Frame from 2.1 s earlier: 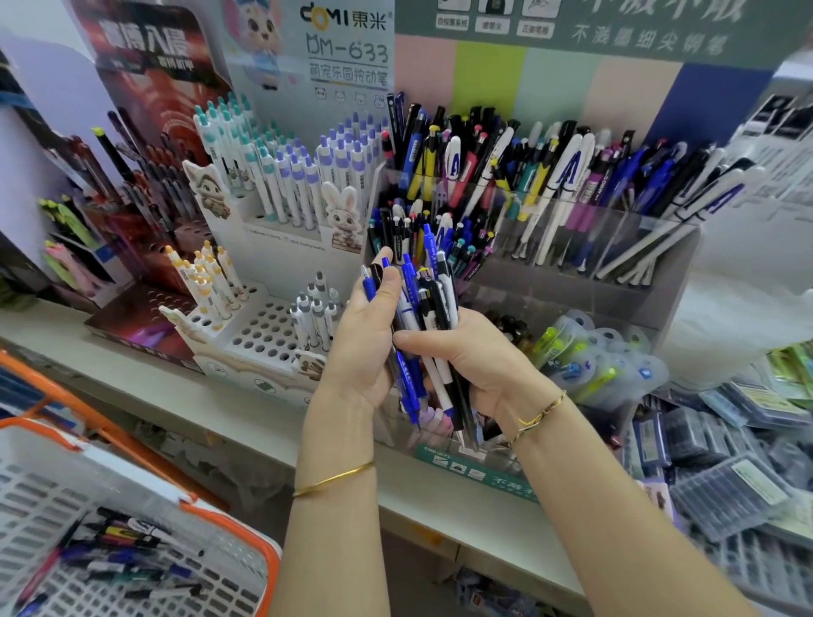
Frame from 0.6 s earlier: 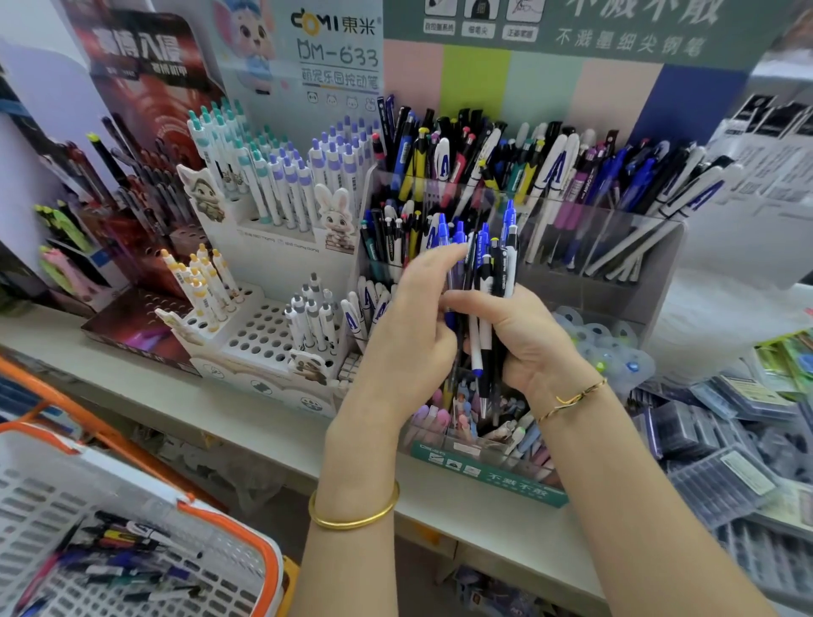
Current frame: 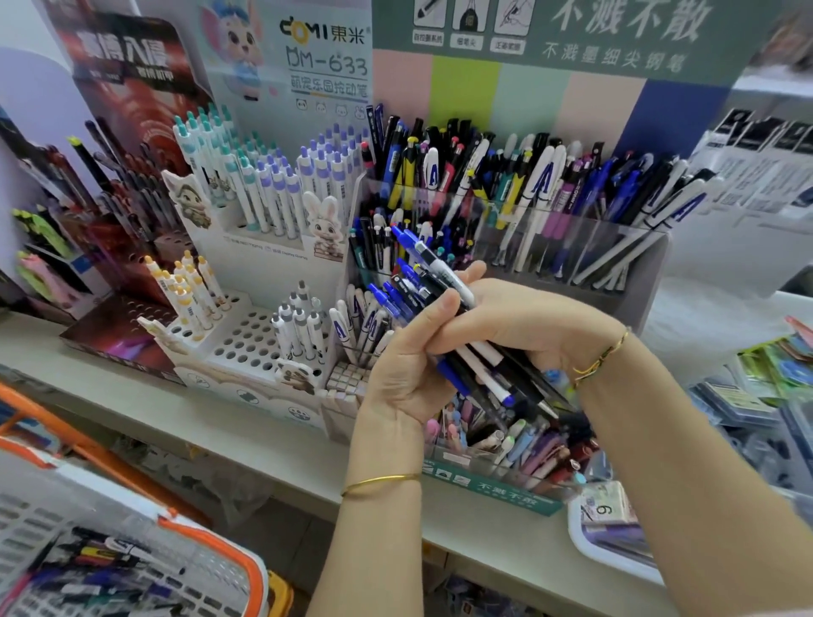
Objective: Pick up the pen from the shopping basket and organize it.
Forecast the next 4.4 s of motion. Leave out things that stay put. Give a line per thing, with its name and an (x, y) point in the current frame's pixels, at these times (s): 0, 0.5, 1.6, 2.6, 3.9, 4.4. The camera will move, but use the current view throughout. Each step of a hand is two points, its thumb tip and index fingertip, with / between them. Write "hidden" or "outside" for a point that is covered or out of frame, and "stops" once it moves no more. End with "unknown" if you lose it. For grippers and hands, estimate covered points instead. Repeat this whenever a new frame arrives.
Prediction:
bunch of blue, black and white pens: (460, 333) (406, 323) (360, 310) (366, 329) (430, 331) (470, 331)
white pen with dark grip: (445, 274) (422, 294) (383, 311) (433, 231) hidden hidden
translucent blue pen: hidden hidden hidden hidden (430, 263) (500, 260)
yellow pen with black grip: hidden hidden (376, 315) (385, 338) (450, 348) (498, 339)
white pen with black grip: hidden hidden (371, 325) (378, 353) (438, 363) (482, 362)
left hand: (472, 294)/(495, 273) (420, 290)/(443, 283) (373, 277)/(382, 285) (391, 299)/(389, 302) (462, 310)/(463, 301) (497, 296)/(510, 294)
right hand: (422, 350)/(431, 346) (398, 334)/(421, 304) (423, 210)/(445, 177) (458, 179)/(452, 183) (440, 249)/(439, 252) (510, 250)/(509, 251)

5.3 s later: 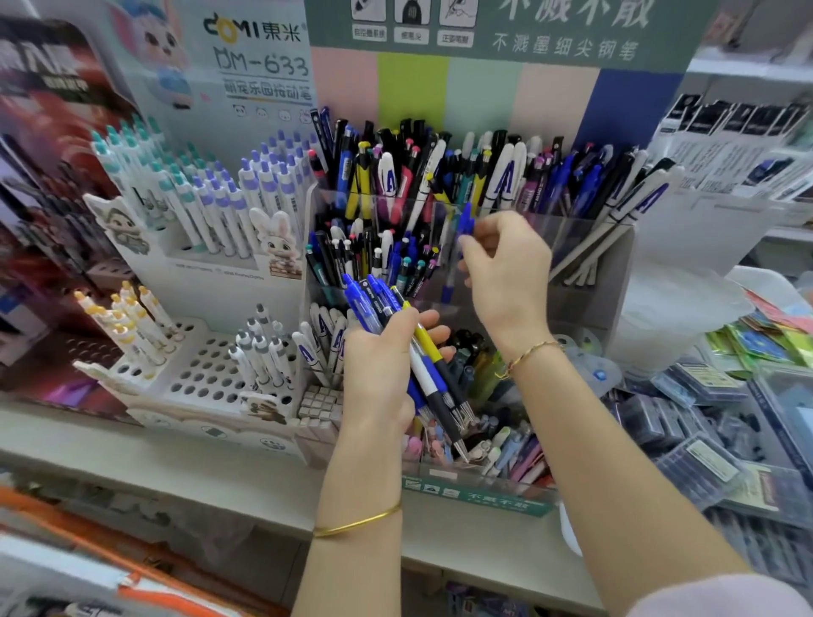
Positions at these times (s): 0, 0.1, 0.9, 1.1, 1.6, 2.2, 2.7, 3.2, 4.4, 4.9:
bunch of blue, black and white pens: (413, 356) (414, 355) (425, 341) (412, 348) (410, 346) (428, 353) (414, 351) (428, 349) (419, 349) (396, 346)
yellow pen with black grip: (429, 349) (431, 348) (460, 319) (496, 261) (447, 281) (462, 287) (475, 293) stops
blue click pen: hidden hidden (435, 314) (418, 326) (422, 326) (450, 314) (473, 256) hidden hidden hidden
slim black pen: hidden hidden hidden hidden hidden hidden hidden hidden (441, 315) (496, 238)
white pen with black grip: (426, 379) (426, 380) (439, 370) (428, 372) (426, 374) (444, 376) (437, 372) (454, 375) (438, 372) (425, 370)
left hand: (415, 308)/(421, 312) (420, 307)/(419, 313) (445, 296)/(451, 297) (426, 302)/(432, 314) (426, 300)/(430, 305) (456, 302)/(458, 304) (428, 305)/(425, 315) (450, 301)/(464, 302) (435, 299)/(442, 299) (401, 300)/(411, 301)
right hand: (465, 231)/(468, 228) (449, 246)/(456, 242) (454, 252)/(451, 283) (533, 186)/(516, 213) (444, 246)/(463, 242) (441, 267)/(438, 277) (475, 240)/(486, 225) (450, 258)/(456, 296) (474, 251)/(470, 250) (531, 181)/(522, 195)

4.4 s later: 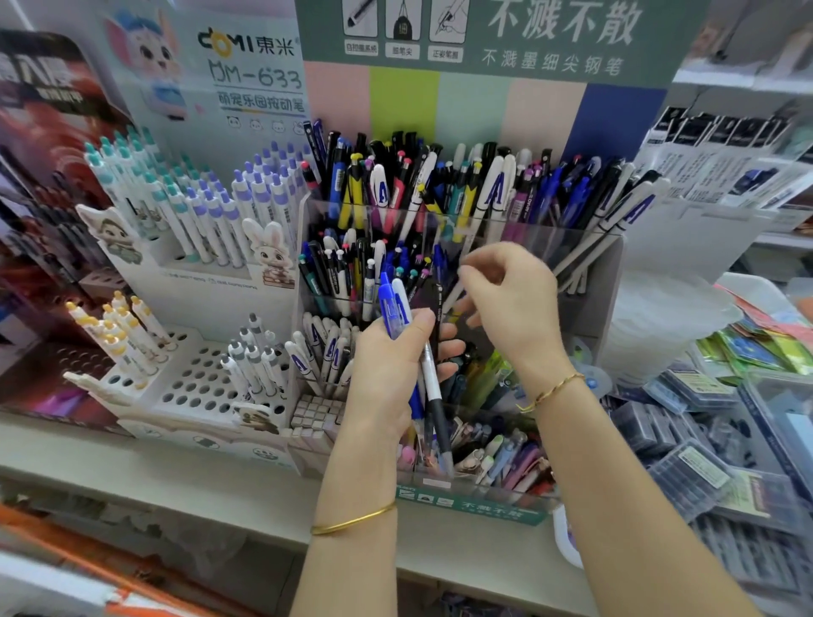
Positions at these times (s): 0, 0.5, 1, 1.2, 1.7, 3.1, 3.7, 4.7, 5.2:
bunch of blue, black and white pens: (412, 359) (389, 355) (385, 345) (387, 341) (389, 345) (388, 327) (408, 334) (396, 329) (390, 317)
slim black pen: (433, 324) (485, 250) (457, 279) (457, 279) hidden hidden hidden hidden hidden
white pen with black grip: (431, 382) (417, 380) (414, 358) (415, 343) (472, 248) hidden hidden hidden hidden
white pen with blue clip: hidden hidden hidden hidden (390, 338) (482, 252) (456, 301) stops
translucent blue pen: hidden hidden hidden hidden hidden (390, 314) (412, 318) (469, 252) hidden
translucent blue pen: hidden hidden hidden hidden hidden (380, 314) (400, 318) (394, 318) (389, 315)
left hand: (427, 309)/(435, 309) (394, 310)/(404, 310) (387, 299)/(396, 293) (382, 292)/(394, 286) (394, 299)/(408, 305) (406, 306)/(417, 295) (433, 313)/(450, 316) (424, 302)/(430, 291) (425, 316)/(417, 308)
right hand: (465, 261)/(461, 260) (520, 193)/(511, 206) (471, 250)/(475, 244) (407, 339)/(421, 342) (474, 222)/(481, 225) (498, 212)/(503, 216) (493, 235)/(482, 226) (497, 203)/(504, 197) (451, 249)/(453, 255)

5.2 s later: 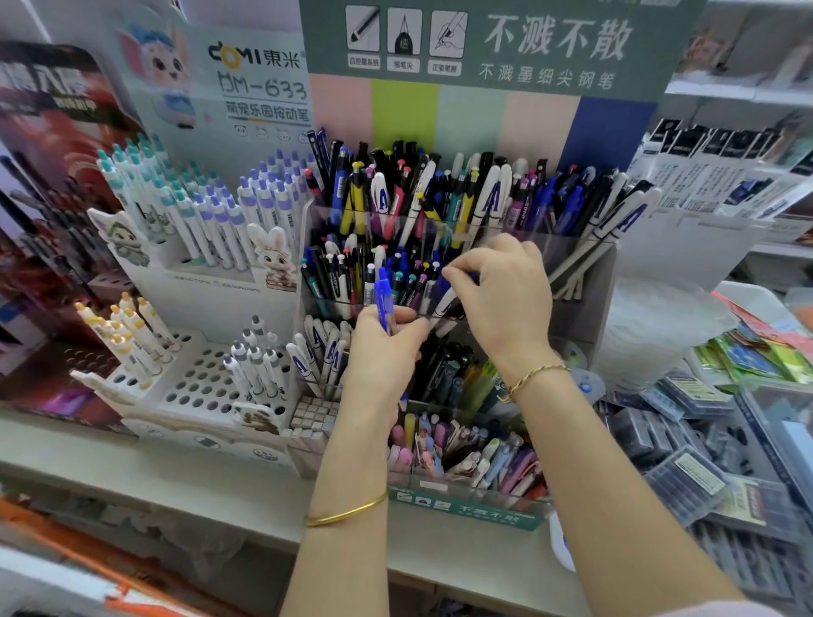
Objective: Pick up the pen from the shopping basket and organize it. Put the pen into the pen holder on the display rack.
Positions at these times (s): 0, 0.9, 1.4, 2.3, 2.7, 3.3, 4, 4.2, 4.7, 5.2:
translucent blue pen: (387, 318) (474, 244) (448, 265) hidden hidden hidden hidden hidden hidden hidden
left hand: (423, 319)/(415, 312) (421, 316)/(419, 300) (415, 319)/(413, 300) (349, 378)/(341, 358) outside outside outside outside outside outside
right hand: (449, 254)/(451, 260) (501, 205)/(498, 192) (479, 239)/(457, 229) (387, 319)/(349, 309) outside outside outside outside outside outside

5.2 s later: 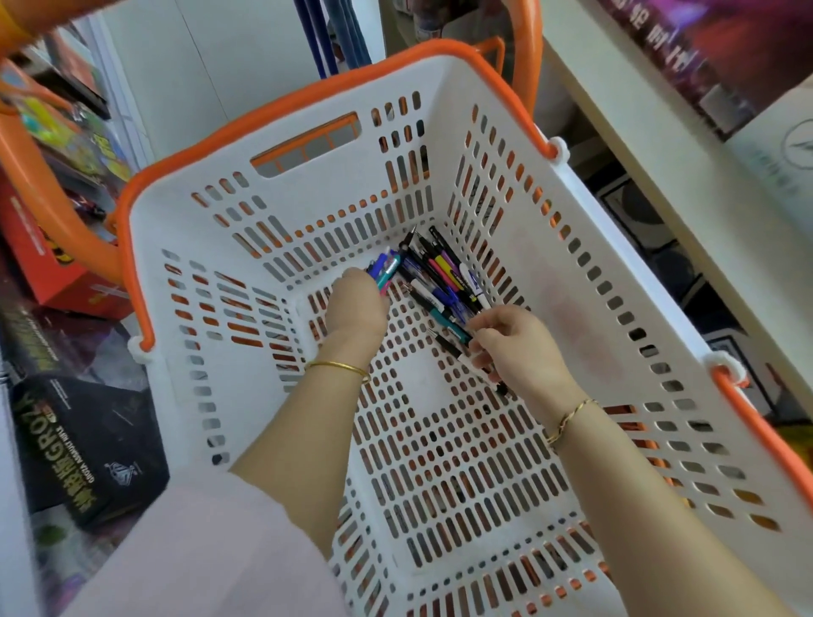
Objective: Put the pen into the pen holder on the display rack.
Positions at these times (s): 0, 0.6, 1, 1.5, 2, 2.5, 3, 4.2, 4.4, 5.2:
bunch of teal, blue and pink pens: (379, 277) (389, 277) (440, 317) (445, 309) (435, 341) outside hidden hidden hidden hidden
left hand: (376, 291)/(360, 282) (393, 286)/(376, 284) (442, 334)/(423, 334) (467, 325)/(432, 321) (464, 322)/(469, 321) unknown
right hand: (487, 331)/(467, 321) (505, 323)/(485, 317) (523, 330)/(502, 326) (532, 333)/(514, 325) (535, 323)/(511, 314) unknown

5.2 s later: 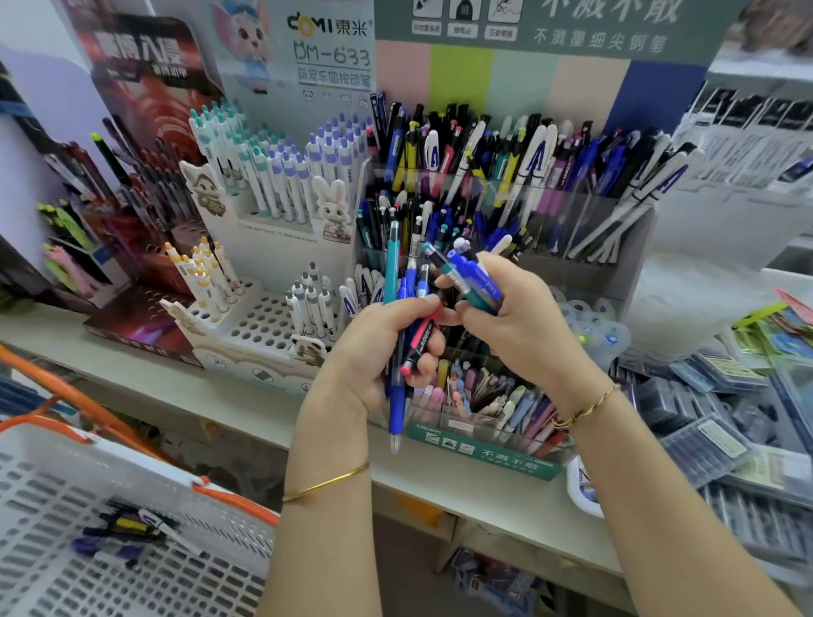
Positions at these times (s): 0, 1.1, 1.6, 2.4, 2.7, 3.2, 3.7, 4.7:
bunch of teal, blue and pink pens: (429, 312) (447, 298) (429, 305) (411, 310) (457, 240) (452, 297) (453, 291) (435, 295)
left hand: (438, 302)/(461, 323) (409, 280)/(428, 282) (409, 276)/(437, 278) (414, 301)/(438, 304) (426, 314)/(430, 311) (406, 285)/(436, 291) (418, 272)/(457, 298) (463, 277)/(469, 253)
right hand: (458, 303)/(445, 284) (443, 301)/(452, 299) (429, 290)/(431, 300) (410, 345)/(408, 326) (431, 248)/(437, 241) (439, 276)/(442, 284) (425, 279)/(432, 282) (410, 307)/(435, 309)

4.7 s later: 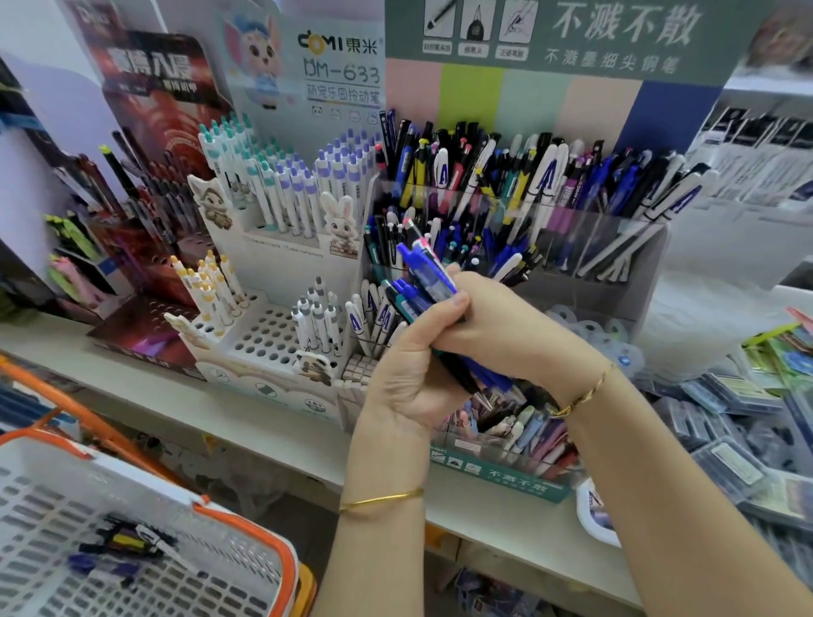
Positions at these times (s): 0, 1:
bunch of teal, blue and pink pens: (445, 315) (476, 317)
left hand: (474, 298)/(479, 272) (486, 282)/(528, 283)
right hand: (419, 327)/(444, 330) (505, 284)/(496, 293)

